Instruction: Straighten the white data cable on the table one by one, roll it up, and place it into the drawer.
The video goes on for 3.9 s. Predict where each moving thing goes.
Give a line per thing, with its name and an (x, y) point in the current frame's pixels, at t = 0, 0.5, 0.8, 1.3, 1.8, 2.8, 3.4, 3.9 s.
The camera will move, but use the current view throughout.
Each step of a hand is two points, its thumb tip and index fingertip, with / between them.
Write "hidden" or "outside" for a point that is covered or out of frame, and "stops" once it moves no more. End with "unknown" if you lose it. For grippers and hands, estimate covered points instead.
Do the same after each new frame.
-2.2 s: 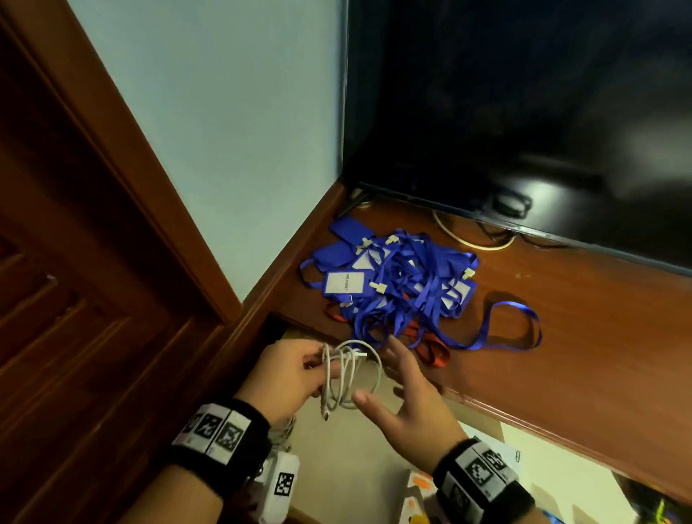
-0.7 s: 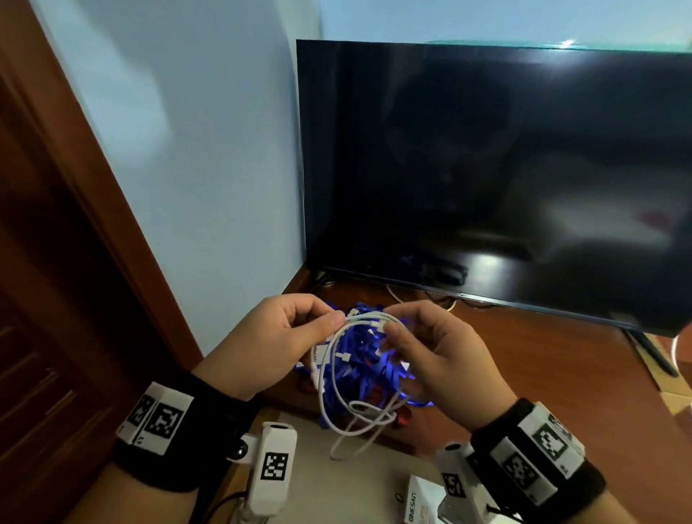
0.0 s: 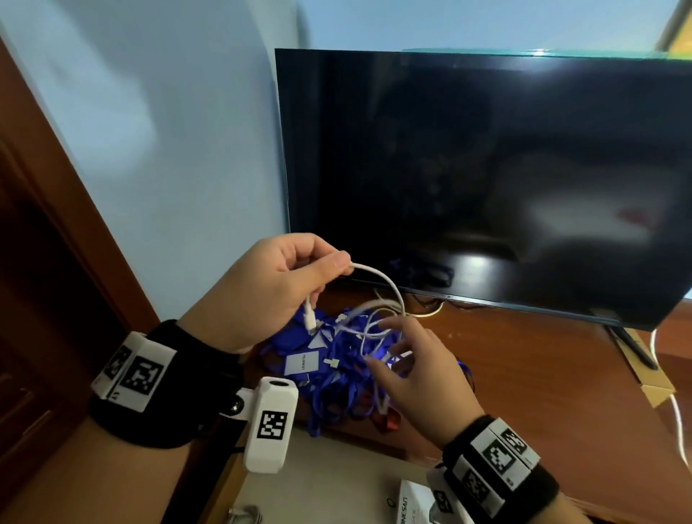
white data cable: (373, 313) (359, 367) (404, 318) (440, 385) (414, 363) (442, 326) (464, 340) (383, 285)
left hand: (347, 253)/(350, 271) (342, 188)/(344, 209) (250, 166)/(249, 187) (411, 293)/(429, 300) (351, 233)/(348, 261) (428, 330)/(430, 298) (422, 262)/(432, 277) (358, 268)/(347, 283)
right hand: (370, 360)/(378, 328) (360, 326)/(350, 334) (421, 336)/(430, 358) (429, 291)/(430, 314) (449, 356)/(446, 348) (472, 243)/(466, 254) (474, 251)/(473, 270) (486, 322)/(504, 350)

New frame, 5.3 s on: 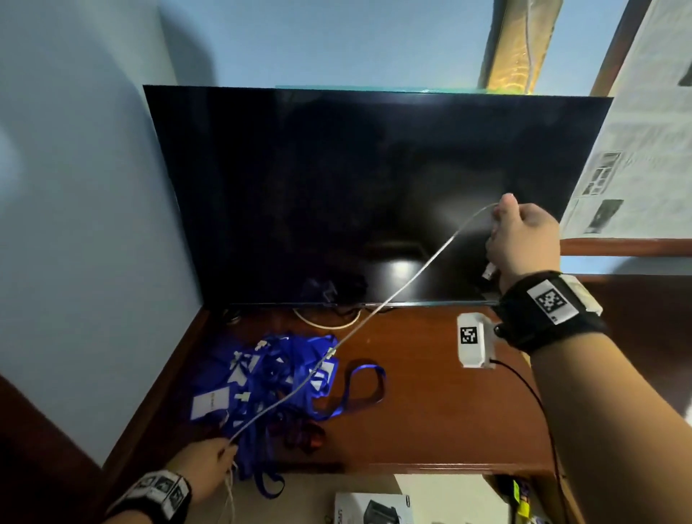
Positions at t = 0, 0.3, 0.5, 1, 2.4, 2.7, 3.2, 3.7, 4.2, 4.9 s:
white data cable: (362, 322) (381, 271) (351, 243) (300, 167) (364, 299) (344, 346) (338, 312) (324, 333) (357, 292) (317, 314)
right hand: (507, 192)/(488, 216) (559, 53)/(522, 97) (498, 31)/(475, 65) (363, 145)/(354, 176) (380, 226)/(358, 231) (347, 327)/(341, 352) (384, 262)/(370, 282) (334, 330)/(332, 368) (379, 249)/(365, 271) (337, 286)/(322, 324)

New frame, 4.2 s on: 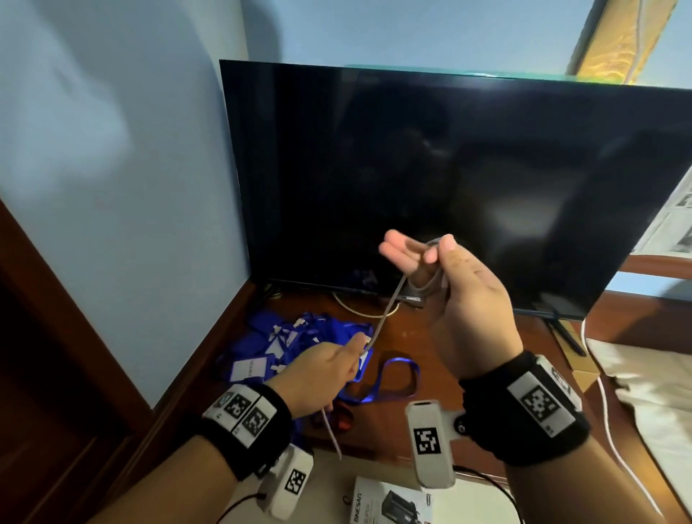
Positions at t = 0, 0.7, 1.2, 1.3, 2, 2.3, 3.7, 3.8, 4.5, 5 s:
white data cable: (411, 283) (369, 300) (446, 266) (414, 318) (434, 292) (418, 315) (372, 352) (363, 345) (424, 288) (419, 302)
left hand: (369, 334)/(342, 379) (356, 262)/(324, 308) (390, 338)/(355, 380) (382, 303)/(335, 340) (376, 363)/(341, 400) (358, 308)/(311, 342) (348, 290)/(311, 329) (341, 293)/(308, 333) (396, 369)/(387, 395) (351, 329)/(351, 338)
right hand: (443, 241)/(426, 262) (394, 275)/(374, 311) (433, 267)/(428, 274) (417, 291)/(428, 308) (463, 252)/(428, 258) (405, 305)/(417, 322) (378, 319)/(366, 378) (376, 310)/(369, 359) (430, 271)/(397, 263) (432, 281)/(414, 288)

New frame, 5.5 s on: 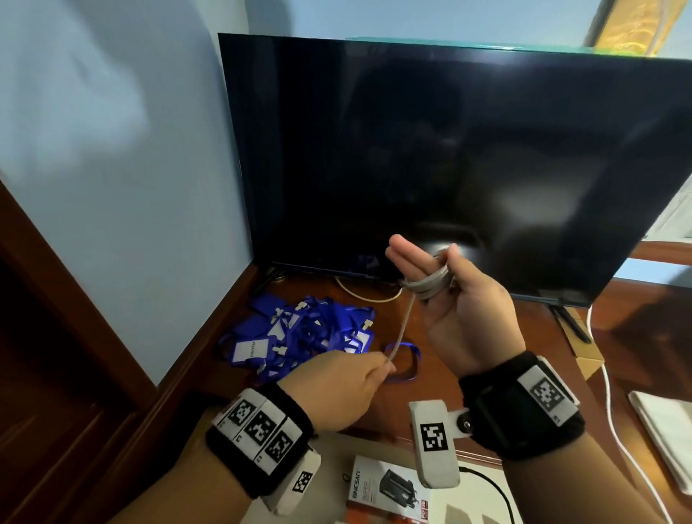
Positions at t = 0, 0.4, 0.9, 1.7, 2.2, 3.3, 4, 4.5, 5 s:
white data cable: (428, 283) (391, 341) (360, 353) (342, 348) (343, 349) (339, 347) (332, 334) (351, 339) (345, 342)
left hand: (387, 367)/(392, 373) (384, 361)/(365, 370) (358, 329)/(354, 341) (329, 329)/(340, 313) (332, 327)/(349, 316) (314, 325)/(317, 330) (296, 300)/(298, 310) (321, 321)/(330, 332) (321, 327)/(337, 328)
right hand: (450, 249)/(425, 256) (380, 335)/(392, 353) (368, 328)/(368, 360) (355, 323)/(336, 337) (356, 331)/(349, 339) (357, 325)/(346, 329) (346, 323)/(335, 342) (364, 320)/(355, 342) (355, 327)/(351, 343)

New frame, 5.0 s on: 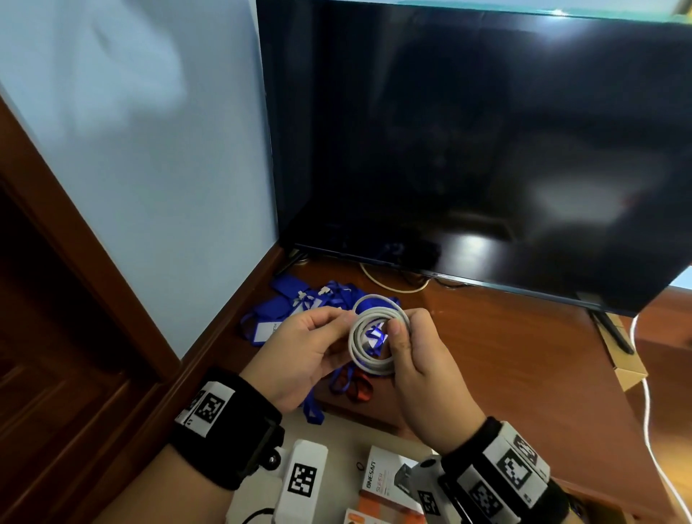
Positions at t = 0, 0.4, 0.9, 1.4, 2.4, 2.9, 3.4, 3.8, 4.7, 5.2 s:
white data cable: (377, 337) (371, 342) (374, 333) (372, 339) (377, 349) (347, 360) (302, 399) (277, 440) (234, 434) (241, 424)
left hand: (351, 318)/(368, 321) (352, 329)/(363, 317) (394, 365)/(368, 316) (371, 357)/(381, 333) (348, 357)/(353, 347) (296, 361)/(296, 361) (236, 377)/(241, 386) (233, 432)/(232, 429) (193, 422)/(200, 418) (212, 410)/(218, 406)
right hand: (390, 323)/(385, 339) (384, 325)/(381, 340) (385, 319)/(382, 328) (383, 324)/(379, 332) (380, 326)/(383, 344) (356, 339)/(354, 350) (313, 385)/(316, 393) (282, 432)/(289, 435) (245, 430)/(252, 428) (243, 418)/(268, 406)

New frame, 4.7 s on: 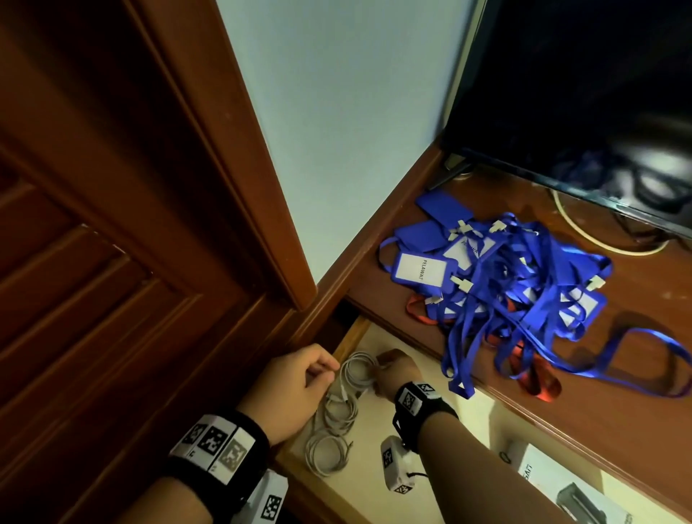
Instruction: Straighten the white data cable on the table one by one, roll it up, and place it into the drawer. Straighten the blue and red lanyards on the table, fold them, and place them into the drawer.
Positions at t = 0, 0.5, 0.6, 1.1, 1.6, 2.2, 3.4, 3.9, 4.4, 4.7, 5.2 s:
blue lanyard with badge holder: hidden hidden hidden hidden hidden (589, 344) (658, 263) outside outside outside outside
left hand: (331, 370)/(340, 368) (354, 362)/(362, 361) (359, 355)/(367, 354) (420, 307)/(421, 285) (459, 322)/(454, 282) (429, 288)/(421, 248) (524, 282)/(514, 243) outside outside outside outside
right hand: (368, 369)/(374, 367) (374, 364)/(396, 352) (387, 371)/(406, 359) (508, 382)/(512, 381) (544, 364)/(557, 329) (546, 373)/(549, 337) outside unknown

